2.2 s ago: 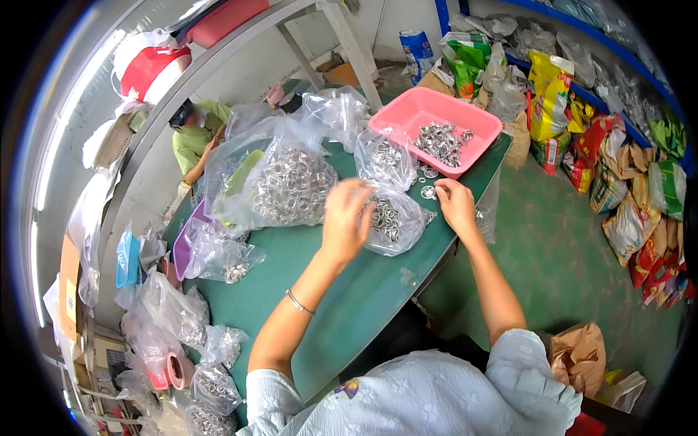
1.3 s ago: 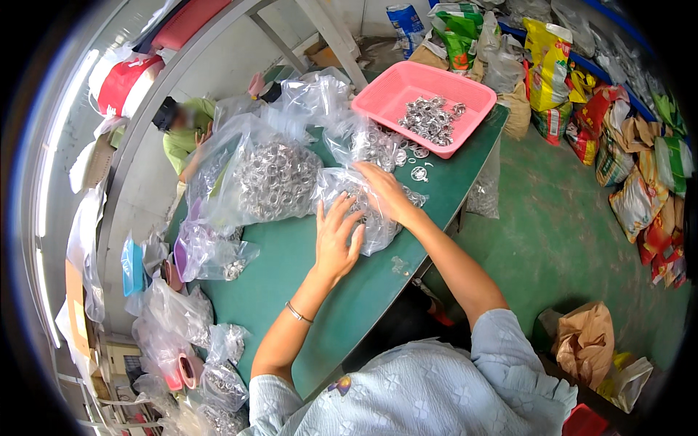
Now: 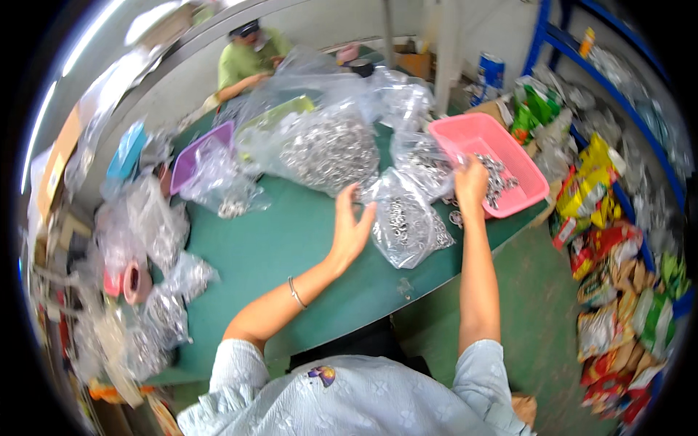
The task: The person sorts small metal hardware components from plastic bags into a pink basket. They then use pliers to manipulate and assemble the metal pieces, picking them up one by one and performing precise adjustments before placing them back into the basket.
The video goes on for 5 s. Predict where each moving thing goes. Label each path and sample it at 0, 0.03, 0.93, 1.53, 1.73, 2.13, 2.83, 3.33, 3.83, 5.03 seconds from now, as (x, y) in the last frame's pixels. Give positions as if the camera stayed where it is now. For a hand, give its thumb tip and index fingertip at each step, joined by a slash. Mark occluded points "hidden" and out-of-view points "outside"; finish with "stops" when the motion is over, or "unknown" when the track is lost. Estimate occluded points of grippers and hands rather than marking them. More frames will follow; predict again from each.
large pink plastic basket: (490, 163) (490, 163) (490, 163) (490, 163) (490, 163) (490, 163) (490, 163) (498, 163) (542, 133) (266, 278)
tiny silver metal piece: hidden hidden (194, 335) (191, 321) (145, 267) hidden hidden hidden hidden hidden
left hand: (375, 207)/(361, 183) (381, 212)/(366, 187) (219, 342)/(206, 342) (199, 315)/(193, 312) (155, 270)/(152, 267) (160, 264)/(158, 262) (171, 246)/(167, 239) (294, 292)/(289, 276) (296, 306)/(285, 283) (212, 327)/(201, 317)
right hand: (464, 167)/(466, 157) (464, 168)/(467, 158) (299, 323)/(282, 312) (264, 323)/(256, 316) (271, 329)/(262, 322) (286, 326)/(282, 319) (408, 269)/(411, 262) (522, 201)/(519, 208) (587, 204)/(583, 200) (474, 146)/(473, 148)

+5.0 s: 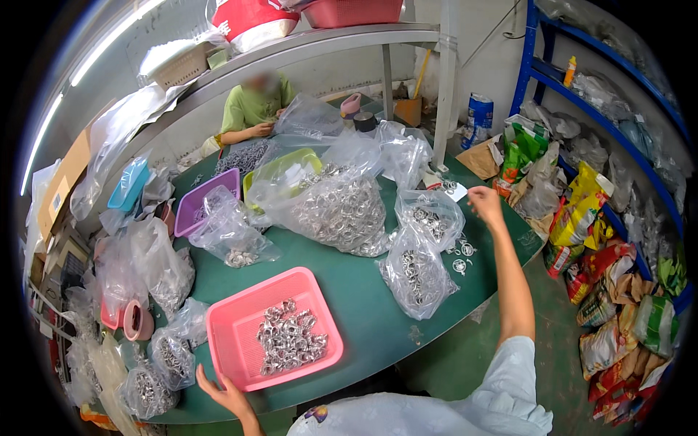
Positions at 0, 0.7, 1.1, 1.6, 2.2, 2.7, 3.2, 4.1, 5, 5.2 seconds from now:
dark pliers with green handles: hidden (436, 180) (473, 156) (434, 292) (340, 309) (295, 312) (306, 304) (319, 309) (286, 319) (283, 326)
silver metal ring clasp: hidden hidden hidden (290, 302) (284, 314) (293, 345) (285, 309) (266, 299) (273, 345) (271, 346)
left hand: (221, 375)/(210, 364) (264, 355)/(260, 345) (274, 351)/(267, 344) (287, 315)/(284, 303) (279, 316)/(284, 315) (287, 354)/(290, 350) (285, 310)/(283, 300) (265, 309)/(263, 302) (279, 357)/(271, 350) (274, 355)/(267, 348)
right hand: (469, 195)/(468, 196) (437, 186)/(439, 185) (479, 152)/(474, 149) (438, 274)/(421, 271) (334, 334)/(330, 323) (294, 335)/(292, 328) (306, 325)/(301, 319) (318, 329)/(312, 323) (282, 346)/(279, 335) (283, 351)/(279, 340)

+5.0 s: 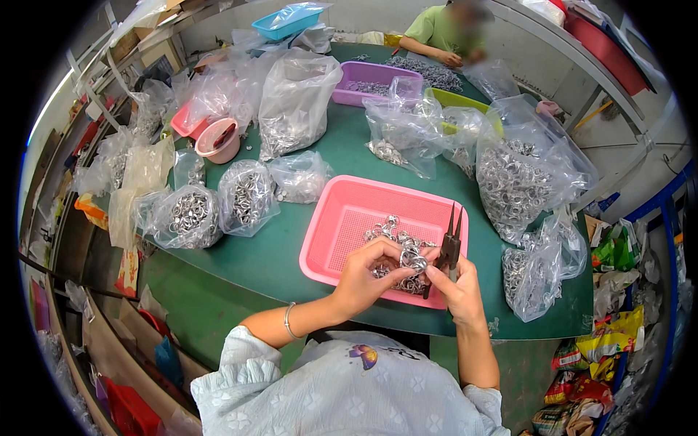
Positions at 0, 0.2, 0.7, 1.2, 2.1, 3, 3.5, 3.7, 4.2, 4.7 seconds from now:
dark pliers with green handles: (450, 246) (441, 250) (461, 245) (445, 259) (453, 273) (463, 250) (446, 255) (445, 258) (443, 260) (445, 268)
silver metal ring clasp: (413, 261) (411, 260) (421, 266) (413, 269) (423, 271) (423, 265) (416, 265) (415, 263) (414, 270) (411, 270)
left hand: (407, 275)/(405, 263) (406, 271)/(404, 260) (406, 264)/(408, 250) (399, 256)/(414, 265) (409, 275)/(414, 265) (415, 275)/(419, 257) (406, 276)/(411, 254) (402, 273)/(407, 250) (401, 281)/(409, 254) (402, 277)/(408, 257)
right hand: (427, 268)/(427, 255) (423, 273)/(421, 260) (436, 261)/(435, 251) (422, 273)/(426, 269) (434, 269)/(438, 263) (436, 255)/(436, 256) (429, 263)/(423, 247) (427, 268)/(421, 253) (428, 271)/(421, 261) (419, 269)/(424, 259)

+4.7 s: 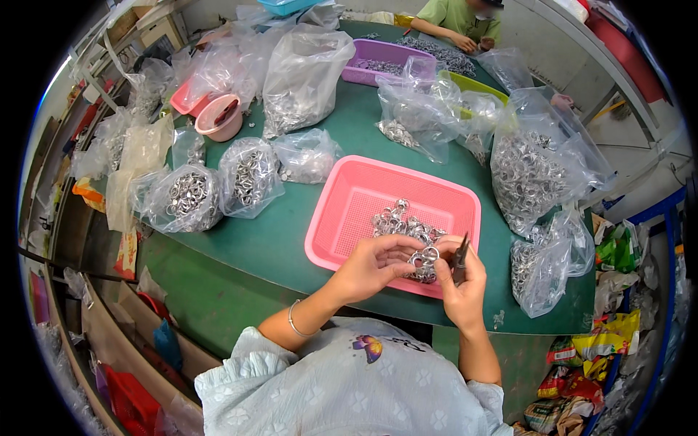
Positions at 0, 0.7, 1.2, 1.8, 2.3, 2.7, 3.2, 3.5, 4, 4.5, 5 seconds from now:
dark pliers with green handles: (460, 259) (452, 265) (462, 269) (425, 305) (422, 307) (420, 314) (427, 315) (442, 286) (441, 264) (440, 257) (445, 258)
silver metal ring clasp: (424, 259) (422, 267) (406, 270) (397, 277) (393, 286) (394, 292) (411, 308) (419, 281) (417, 258) (412, 250) (409, 247)
left hand: (414, 266)/(421, 245) (411, 272)/(420, 240) (397, 277)/(406, 251) (389, 286)/(395, 259) (383, 294)/(391, 269) (384, 304)/(391, 275) (400, 324)/(406, 294) (410, 299)/(412, 269) (411, 278)/(411, 247) (408, 267)/(408, 236) (403, 264)/(404, 233)
right hand: (433, 260)/(438, 249) (426, 271)/(427, 253) (439, 272)/(439, 259) (412, 314)/(423, 300) (404, 321)/(421, 296) (410, 319)/(423, 295) (429, 312)/(431, 295) (441, 279)/(444, 268) (444, 263)/(449, 259) (446, 261)/(453, 259) (449, 260)/(458, 255)

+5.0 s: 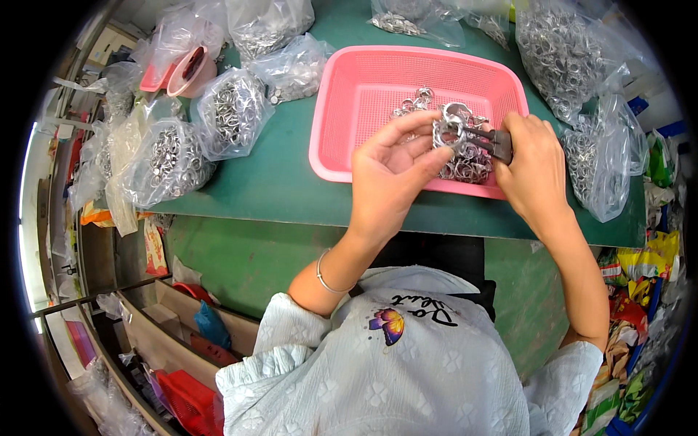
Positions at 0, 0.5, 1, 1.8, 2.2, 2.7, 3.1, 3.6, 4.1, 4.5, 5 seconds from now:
dark pliers with green handles: (498, 144) (486, 153) (494, 152) (486, 160) (496, 154) (485, 154) (488, 147) (493, 147) (552, 132) (544, 138) (513, 122)
silver metal ring clasp: (450, 129) (453, 137) (448, 141) (451, 145) (456, 145) (446, 139) (447, 131) (437, 127) (369, 122) (365, 122) (361, 122)
silver metal ring clasp: hidden hidden hidden hidden hidden hidden hidden hidden hidden (423, 98) (468, 144)
left hand: (448, 154)/(439, 110) (448, 163)/(441, 119) (456, 169)/(440, 123) (459, 172)/(445, 131) (464, 174)/(449, 130) (457, 166)/(442, 123) (456, 155)/(442, 115) (447, 149)/(431, 102) (362, 120)/(378, 109) (415, 93)/(411, 89) (476, 164)/(466, 127)
right hand: (502, 148)/(515, 137) (490, 158)/(499, 148) (491, 138)/(507, 138) (478, 138)/(501, 152) (484, 129)/(512, 137) (485, 148)/(497, 145) (482, 135)/(492, 134) (503, 154)/(506, 136) (557, 149)/(562, 123) (551, 156)/(559, 141) (488, 139)/(482, 135)

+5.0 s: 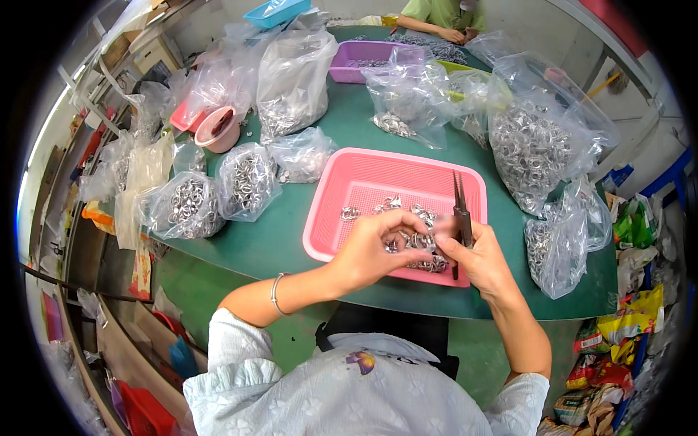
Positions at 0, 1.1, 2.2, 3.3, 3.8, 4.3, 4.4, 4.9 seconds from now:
dark pliers with green handles: (462, 223) (455, 258) (447, 261) (450, 271) (441, 291) (431, 300) (432, 299) (437, 297)
silver metal ring clasp: (422, 242) (416, 269) (421, 279) (417, 284) (400, 262) (395, 268) stops
left hand: (426, 258)/(423, 229) (415, 285)/(412, 255) (420, 296)/(425, 268) (416, 302)/(415, 258) (402, 283)/(397, 247) (401, 289)/(391, 250) (401, 291)/(393, 252) (402, 292)/(395, 257)
right hand: (439, 238)/(436, 234) (433, 263)/(437, 266) (429, 269)/(436, 265) (428, 273)/(437, 275) (426, 295)/(447, 283) (414, 300)/(437, 287) (413, 302)/(435, 289) (413, 314)/(433, 295)

